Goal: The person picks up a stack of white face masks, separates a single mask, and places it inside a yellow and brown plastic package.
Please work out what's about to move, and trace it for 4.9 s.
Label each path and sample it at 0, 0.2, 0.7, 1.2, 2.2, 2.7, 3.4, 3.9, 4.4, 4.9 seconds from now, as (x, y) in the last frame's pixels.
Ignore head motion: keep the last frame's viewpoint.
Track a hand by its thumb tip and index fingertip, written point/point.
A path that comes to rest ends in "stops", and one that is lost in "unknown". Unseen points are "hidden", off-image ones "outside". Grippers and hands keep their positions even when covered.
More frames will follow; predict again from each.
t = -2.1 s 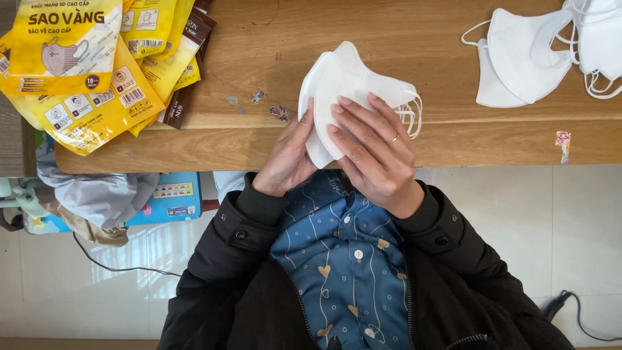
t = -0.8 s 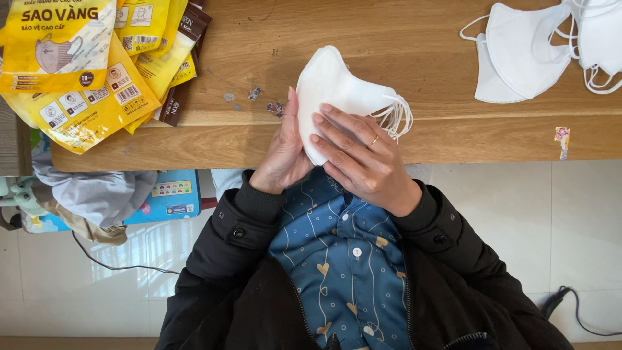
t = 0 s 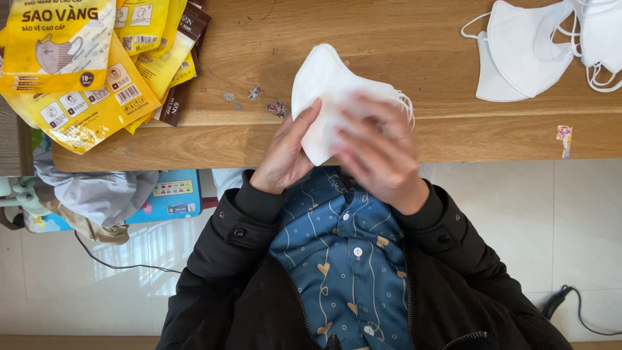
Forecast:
single white face mask: (526, 47) (526, 47) (526, 47) (526, 47) (526, 47) (526, 47) (533, 39) (552, 41) (407, 75) (336, 95)
left hand: (319, 97)/(333, 94) (318, 99)/(334, 72) (315, 89)/(335, 84) (315, 97)/(329, 92) (310, 98)/(330, 80) (302, 93)/(319, 77) (313, 100)/(328, 79) (314, 101)/(328, 79) (302, 93)/(337, 80) (282, 88)/(342, 82)
right hand: (335, 148)/(334, 129) (372, 106)/(381, 99) (385, 102)/(405, 93) (403, 99)/(394, 112) (417, 104)/(420, 72) (441, 82)/(438, 70) (534, 96)/(535, 62) (577, 68)/(569, 65) (423, 122)/(411, 102) (320, 145)/(312, 138)

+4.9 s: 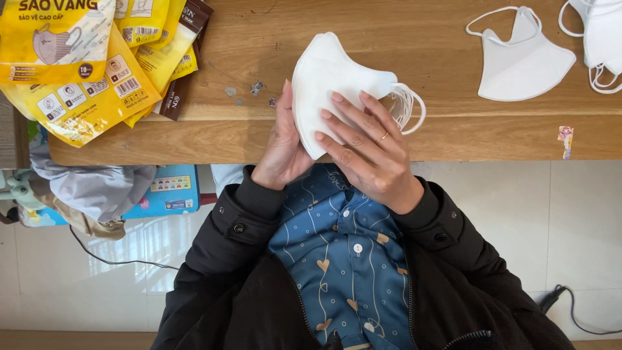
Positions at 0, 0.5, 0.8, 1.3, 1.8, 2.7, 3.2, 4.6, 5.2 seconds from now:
stack of white face masks: (334, 93) (331, 89) (338, 88) (318, 95) (317, 98) (326, 95) (338, 97) (335, 99) (333, 100)
single white face mask: (522, 65) (522, 65) hidden hidden hidden hidden hidden (514, 57) (508, 54)
left hand: (285, 82)/(344, 77) (291, 82)/(341, 88) (321, 75)/(350, 76) (295, 77)/(327, 79) (294, 81)/(322, 83) (312, 99)/(326, 86) (319, 100)/(340, 82) (320, 103)/(334, 85) (319, 102)/(330, 80)
right hand: (322, 140)/(315, 133) (311, 137)/(305, 139) (319, 141)/(307, 141) (290, 155)/(292, 146) (291, 156)/(292, 152) (314, 162)/(317, 150) (470, 72)/(481, 76) (511, 100)/(571, 39) (508, 91)/(560, 39)

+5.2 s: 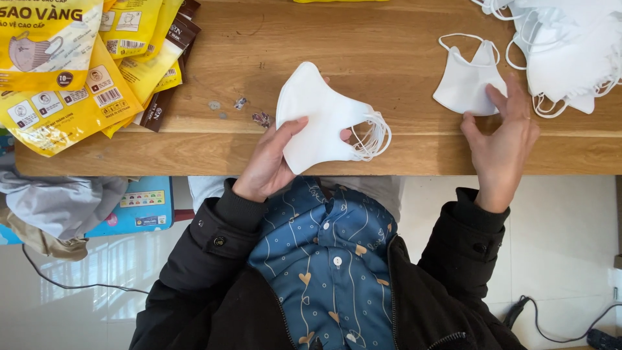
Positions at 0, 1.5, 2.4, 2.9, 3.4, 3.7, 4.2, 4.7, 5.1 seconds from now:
single white face mask: (468, 84) (331, 116) (319, 119) (317, 120) hidden hidden hidden hidden hidden
left hand: (305, 119)/(314, 99) (322, 143)/(332, 125) (315, 131)/(327, 108) (317, 133)/(327, 109) (307, 125)/(316, 107) (309, 117)/(313, 106) (304, 112)/(311, 106) (309, 114)/(318, 107) (303, 112)/(308, 103)
right hand: (470, 115)/(509, 73) (316, 99)/(312, 114) (308, 171)/(323, 114) (305, 170)/(315, 117) (347, 133)/(362, 99) (362, 128)/(364, 100) (375, 127)/(386, 72) (348, 140)/(363, 95) (389, 124)/(393, 78)

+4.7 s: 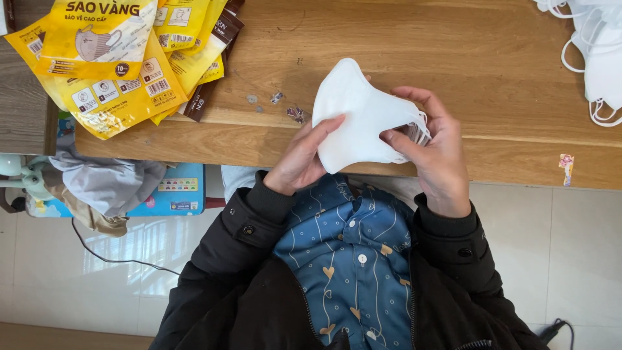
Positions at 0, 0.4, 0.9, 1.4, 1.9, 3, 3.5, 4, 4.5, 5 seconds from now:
stack of white face masks: (358, 115) (353, 109) (376, 111) (375, 106) (422, 89) (450, 101) (526, 96) (463, 84) (440, 89) (439, 98)
yellow and brown plastic package: (100, 26) (100, 26) (100, 26) (83, 33) (313, 101) (345, 110) (366, 153) (350, 149) (353, 155) (360, 101)
left hand: (345, 108)/(353, 102) (338, 105)/(343, 98) (366, 125)/(358, 78) (137, 66)/(97, 32) (280, 145)/(294, 149) (366, 187)/(382, 125) (355, 103)/(346, 114) (369, 119)/(367, 94) (374, 120)/(370, 115) (382, 84)/(389, 96)
right hand: (382, 136)/(401, 90) (428, 120)/(435, 73) (397, 118)/(401, 82) (396, 110)/(394, 90) (446, 96)/(444, 83) (470, 112)/(446, 80) (550, 117)/(549, 84) (488, 103)/(492, 80) (459, 101)/(458, 82) (446, 108)/(446, 85)

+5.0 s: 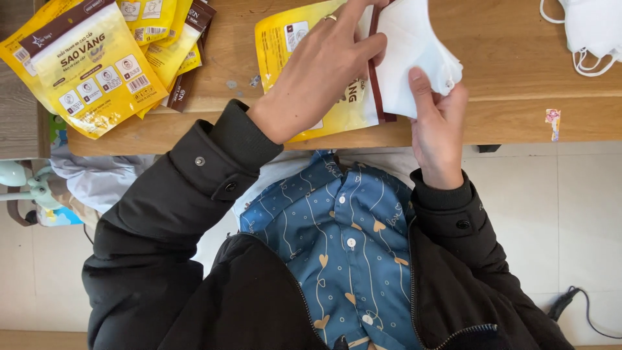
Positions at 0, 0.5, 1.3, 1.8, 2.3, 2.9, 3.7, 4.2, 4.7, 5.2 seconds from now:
stack of white face masks: (410, 60) (401, 62) (395, 97) hidden hidden (383, 108) hidden hidden hidden hidden
yellow and brown plastic package: (326, 68) (328, 70) (335, 97) (349, 101) (370, 129) (367, 123) (362, 125) (364, 121) (365, 120) (356, 120)
left hand: (351, 52)/(358, 62) (383, 132)/(388, 16) (394, 155)/(414, 31) (401, 119)/(484, 112) (409, 101)/(403, 98) (324, 91)/(328, 102) (341, 93)/(338, 112) (330, 88)/(329, 111) (338, 98)/(334, 90) (349, 92)/(352, 87)
right hand: (416, 69)/(417, 47) (408, 73)/(405, 58) (390, 99)/(412, 115) (380, 111)/(373, 102) (379, 133)/(370, 113) (394, 152)/(426, 114) (384, 115)/(399, 116) (391, 116)/(406, 114) (382, 109)/(416, 120) (371, 115)/(386, 101)

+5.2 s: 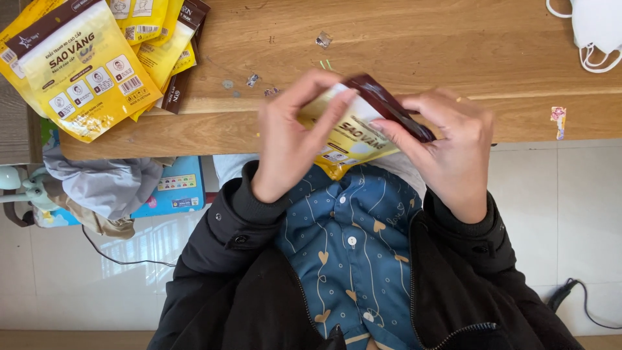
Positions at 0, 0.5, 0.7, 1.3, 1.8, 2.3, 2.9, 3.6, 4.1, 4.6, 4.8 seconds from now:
yellow and brown plastic package: (358, 126) (370, 144) (370, 145) (356, 137) (350, 129) (341, 122) (351, 116) (351, 121) stops
left hand: (351, 98)/(353, 92) (383, 116)/(378, 117) (380, 118)/(376, 118) (345, 89)/(344, 93) (331, 77)/(330, 83) (309, 60)/(310, 77) (308, 64)/(306, 84) (320, 71)/(318, 81) (318, 72)/(314, 89) (305, 69)/(306, 87) (299, 67)/(301, 84)
right hand: (374, 120)/(389, 105) (382, 115)/(395, 122) (378, 121)/(391, 125) (380, 125)/(398, 134) (379, 127)/(398, 136) (384, 132)/(395, 133) (377, 126)/(393, 93) (380, 130)/(384, 121) (394, 109)/(396, 116) (396, 120)/(409, 116) (398, 124)/(411, 113)

